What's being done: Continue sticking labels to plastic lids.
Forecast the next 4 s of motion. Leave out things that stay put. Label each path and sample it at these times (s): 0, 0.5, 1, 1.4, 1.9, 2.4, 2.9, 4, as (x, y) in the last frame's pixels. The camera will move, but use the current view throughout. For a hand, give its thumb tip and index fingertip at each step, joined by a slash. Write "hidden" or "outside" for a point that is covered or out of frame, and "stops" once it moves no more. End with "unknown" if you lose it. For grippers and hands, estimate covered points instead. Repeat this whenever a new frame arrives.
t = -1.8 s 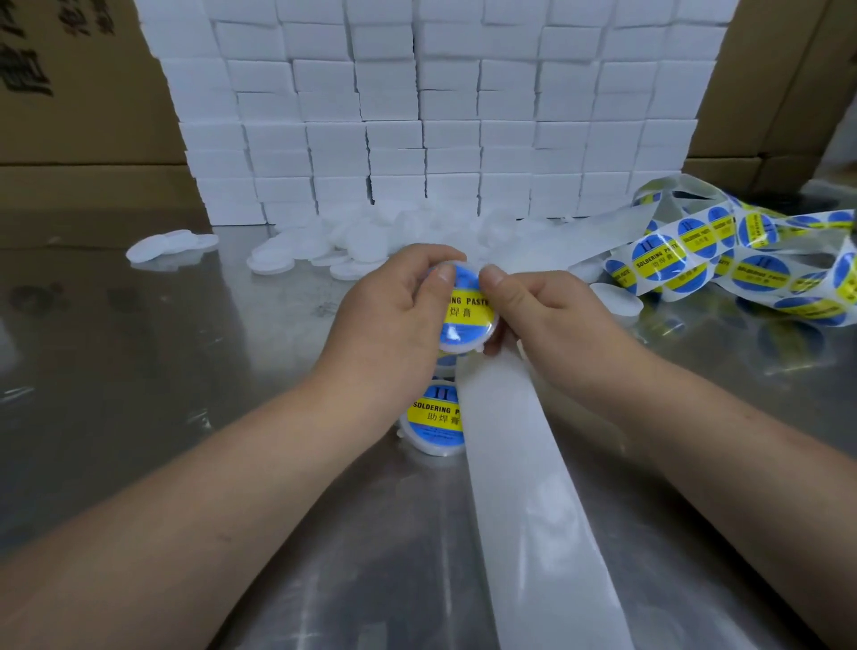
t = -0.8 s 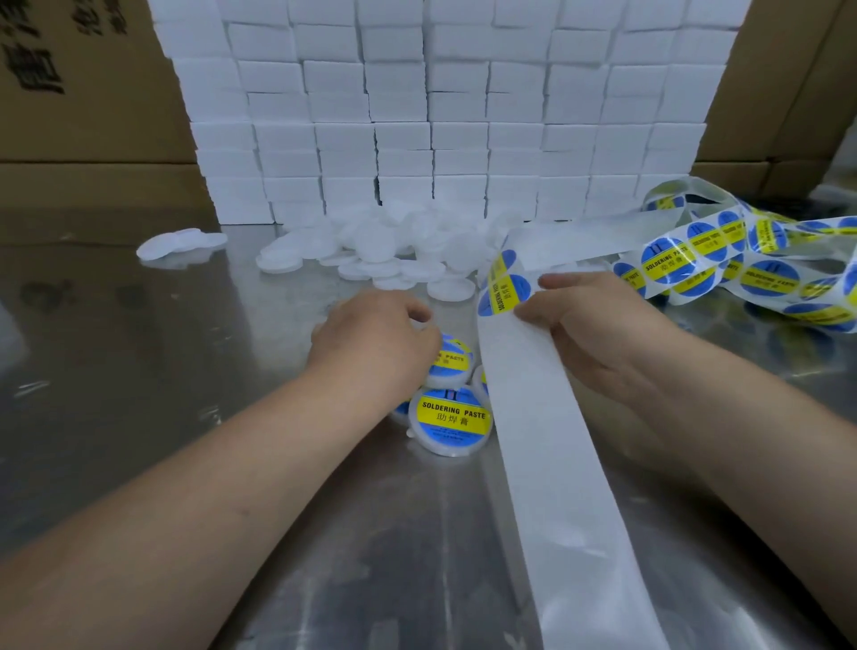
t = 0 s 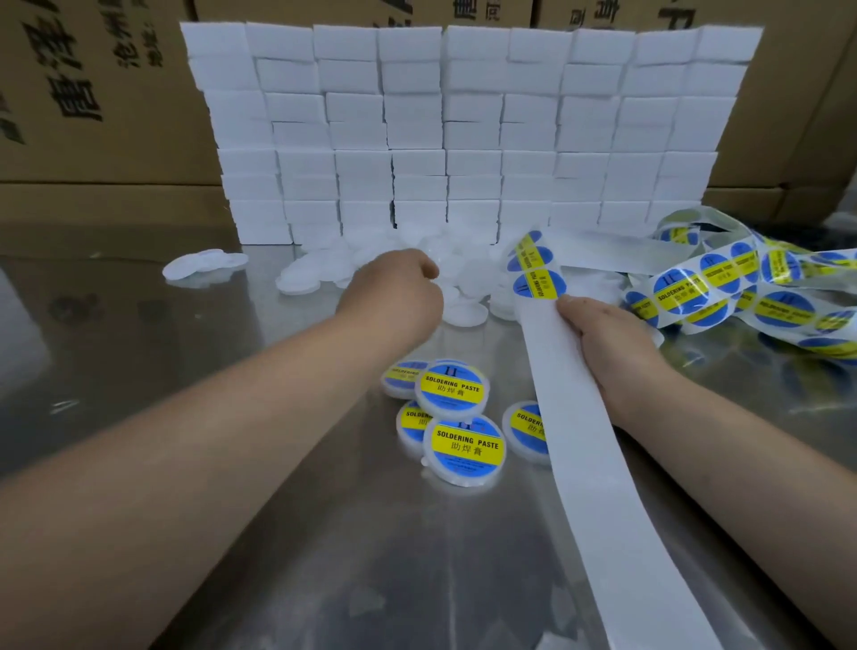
long backing strip of round labels: (560, 369) (548, 363) (547, 368) (545, 371) (532, 383) (530, 398) (532, 384) (542, 401)
round white plastic lid: hidden hidden (436, 240) (446, 318) (461, 314) (464, 327) hidden hidden
round blue and yellow label: (540, 284) (531, 291) (528, 294) (522, 294) (509, 302) (500, 316) (462, 291) (500, 296)
left hand: (420, 283)/(435, 264) (429, 299)/(431, 294) (410, 234)/(422, 231) (428, 268)/(452, 279) (479, 304)/(498, 290) (523, 322)/(500, 327) (444, 273)/(451, 297) (478, 283)/(441, 332)
right hand: (553, 297)/(537, 314) (540, 304)/(532, 324) (541, 311)/(528, 324) (543, 328)/(530, 333) (522, 339)/(502, 331) (494, 341)/(496, 347) (519, 354)/(510, 351) (535, 312)/(507, 325)

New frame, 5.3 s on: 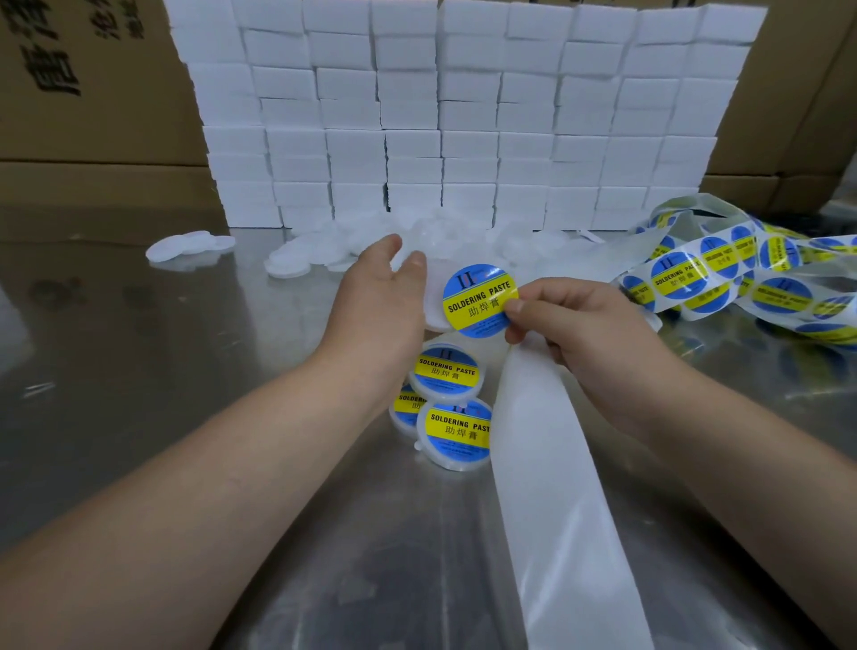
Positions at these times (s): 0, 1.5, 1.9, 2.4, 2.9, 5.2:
round white plastic lid: (439, 295) (467, 311) (467, 313) (467, 315) (471, 308) (397, 348)
round blue and yellow label: (479, 300) (471, 313) (471, 313) (471, 315) (474, 308) (400, 346)
left hand: (412, 245)/(401, 221) (470, 293)/(480, 258) (472, 293)/(483, 258) (469, 296)/(486, 260) (469, 303)/(504, 260) (383, 316)/(381, 332)
right hand: (500, 302)/(498, 323) (488, 308)/(497, 349) (488, 307)/(494, 347) (485, 308)/(493, 347) (481, 303)/(518, 350) (527, 320)/(540, 273)

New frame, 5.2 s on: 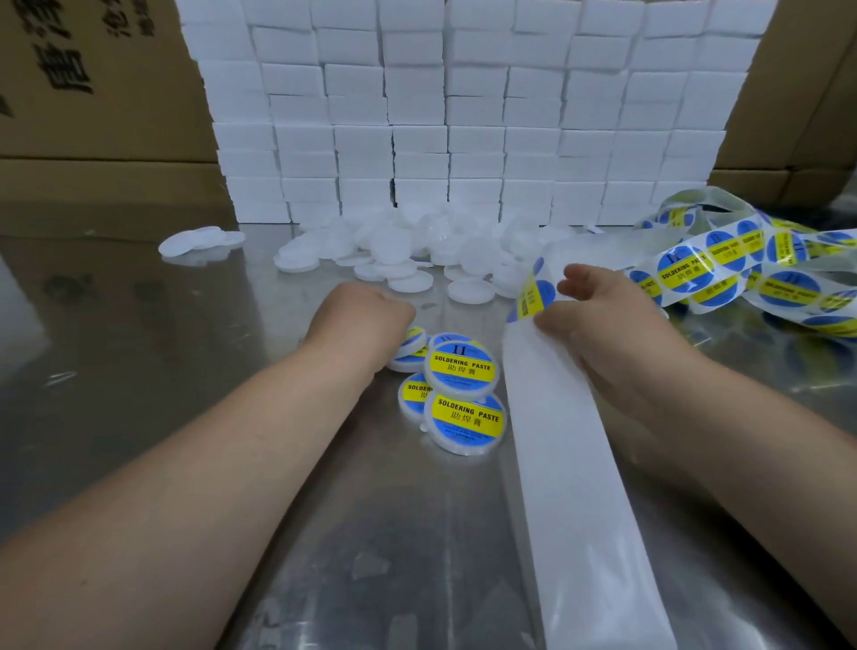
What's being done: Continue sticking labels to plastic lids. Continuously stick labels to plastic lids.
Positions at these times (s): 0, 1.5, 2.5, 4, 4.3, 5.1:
long backing strip of round labels: (549, 375) (537, 350) (510, 361) (535, 378) (520, 378) (542, 372)
round white plastic lid: (406, 340) (383, 338) hidden hidden hidden hidden
round blue and yellow label: (408, 338) (383, 335) hidden hidden hidden hidden
round white plastic lid: hidden (445, 236) (448, 296) (446, 290) (451, 296) hidden
round blue and yellow label: (533, 300) (522, 270) (503, 274) (483, 277) (476, 267) (453, 236)
left hand: (392, 309)/(390, 324) (439, 218)/(446, 221) (489, 285)/(486, 286) (471, 268)/(479, 277) (487, 280)/(494, 287) (431, 223)/(438, 264)
right hand: (533, 312)/(547, 266) (523, 283)/(514, 293) (502, 309)/(487, 303) (513, 326)/(507, 333) (484, 296)/(513, 325) (560, 298)/(519, 244)

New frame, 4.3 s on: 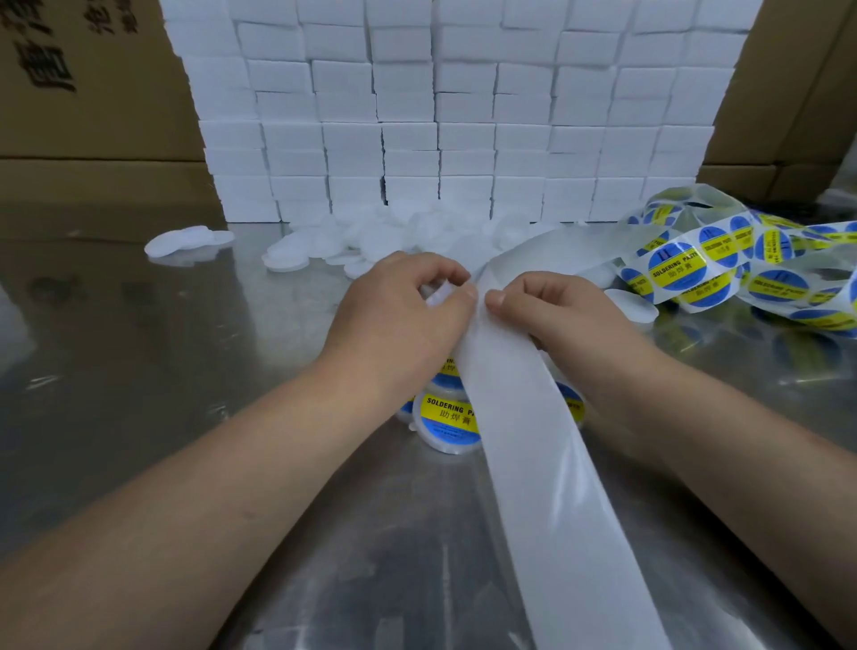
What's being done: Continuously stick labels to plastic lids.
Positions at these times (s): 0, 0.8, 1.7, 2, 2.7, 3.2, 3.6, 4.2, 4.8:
long backing strip of round labels: (509, 375) (532, 370) (544, 375) (525, 390) (527, 394) (529, 395) (529, 396) (530, 398) (534, 386)
round white plastic lid: (439, 293) hidden hidden (427, 288) (446, 303) stops
round blue and yellow label: (465, 264) (441, 233) (487, 266) (453, 302) stops
left hand: (475, 277)/(482, 284) (418, 220)/(425, 261) (389, 251)/(420, 237) (426, 241)/(456, 230) (471, 262)/(485, 243) (485, 279)/(490, 244) (485, 281)/(492, 245) (483, 283)/(504, 254) (472, 265)/(481, 249)
right hand: (473, 293)/(501, 322) (549, 294)/(507, 241) (509, 275)/(508, 294) (476, 307)/(475, 326) (475, 303)/(475, 328) (474, 303)/(474, 330) (476, 303)/(483, 337) (475, 300)/(485, 332) (519, 269)/(499, 308)

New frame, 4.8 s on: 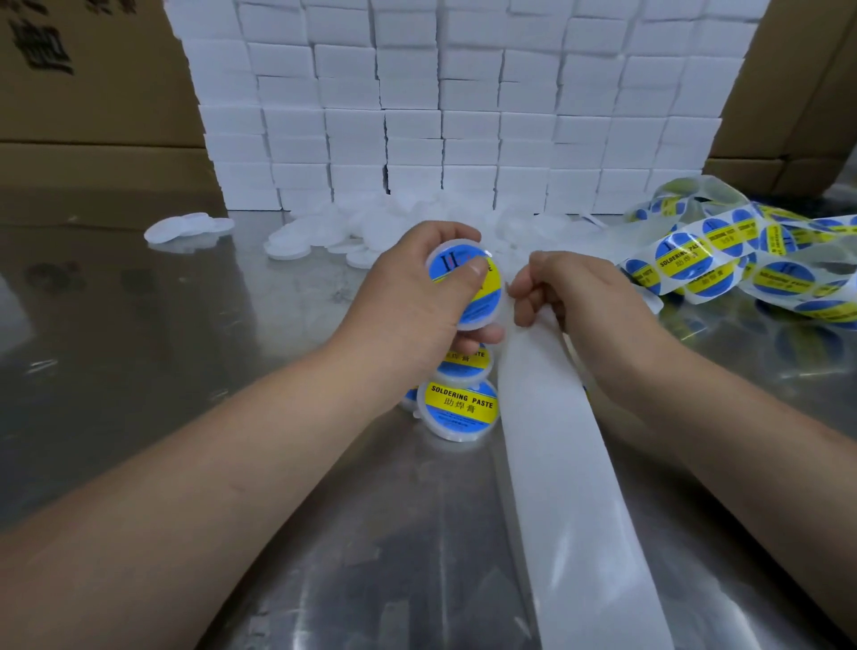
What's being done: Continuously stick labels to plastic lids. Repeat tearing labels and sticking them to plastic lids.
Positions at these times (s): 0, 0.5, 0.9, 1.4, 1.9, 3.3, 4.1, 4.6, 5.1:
long backing strip of round labels: (540, 375) (528, 391) (536, 375) (534, 352) (544, 338) (527, 333) (525, 339) (515, 351) (522, 361)
round white plastic lid: (463, 284) (480, 305) (427, 306) (461, 350) stops
round blue and yellow label: (465, 284) (483, 304) (428, 303) (461, 347) stops
round white plastic lid: hidden hidden hidden hidden hidden hidden (392, 247) (421, 272) (455, 301)
round blue and yellow label: hidden hidden hidden hidden hidden (523, 253) (511, 253) (501, 255) (493, 285)
left hand: (479, 252)/(489, 235) (480, 241)/(490, 285) (405, 271)/(420, 288) (478, 304)/(500, 247) (548, 344)/(553, 263) (405, 266)/(402, 271) (379, 185)/(420, 204) (462, 254)/(486, 250) (515, 308)/(503, 282)
right hand: (527, 256)/(505, 296) (478, 282)/(498, 320) (511, 256)/(505, 290) (524, 274)/(536, 218) (549, 240)/(515, 276) (512, 294)/(496, 264) (502, 282)/(487, 270) (489, 288)/(481, 306) (499, 309)/(472, 314)

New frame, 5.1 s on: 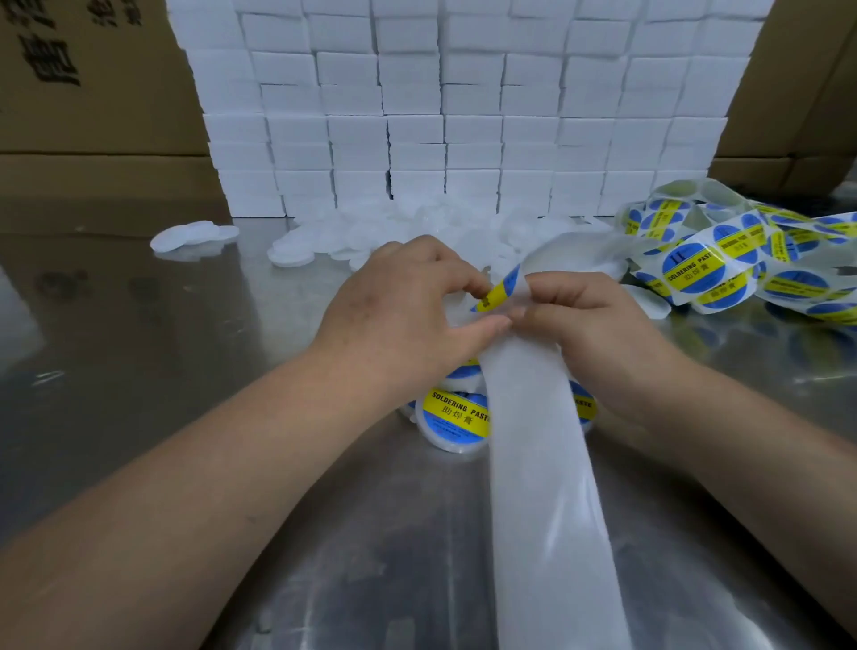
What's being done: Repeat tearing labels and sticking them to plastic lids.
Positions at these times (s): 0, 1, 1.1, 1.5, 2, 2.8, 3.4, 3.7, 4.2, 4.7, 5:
long backing strip of round labels: (526, 369) (538, 343) (543, 357) (545, 356) (560, 357) (557, 372) (540, 380) stops
round white plastic lid: (458, 308) hidden hidden hidden (412, 268) (395, 266) (438, 277) (448, 283) stops
round blue and yellow label: (497, 292) (458, 232) (467, 238) (474, 247) (498, 262) (490, 276) (454, 291) stops
left hand: (518, 315)/(507, 289) (426, 210)/(435, 263) (438, 215)/(438, 251) (446, 220)/(443, 248) (477, 248)/(452, 246) (402, 225)/(434, 211) (423, 203)/(473, 229) (475, 259)/(482, 228) (484, 276)/(489, 230) (484, 282)/(492, 233) (481, 283)/(492, 237)
right hand: (502, 315)/(475, 322) (556, 286)/(517, 235) (552, 297)/(506, 280) (560, 295)/(507, 249) (545, 225)/(520, 280) (511, 278)/(516, 284) (484, 304)/(479, 301) (485, 309)/(474, 303) stops

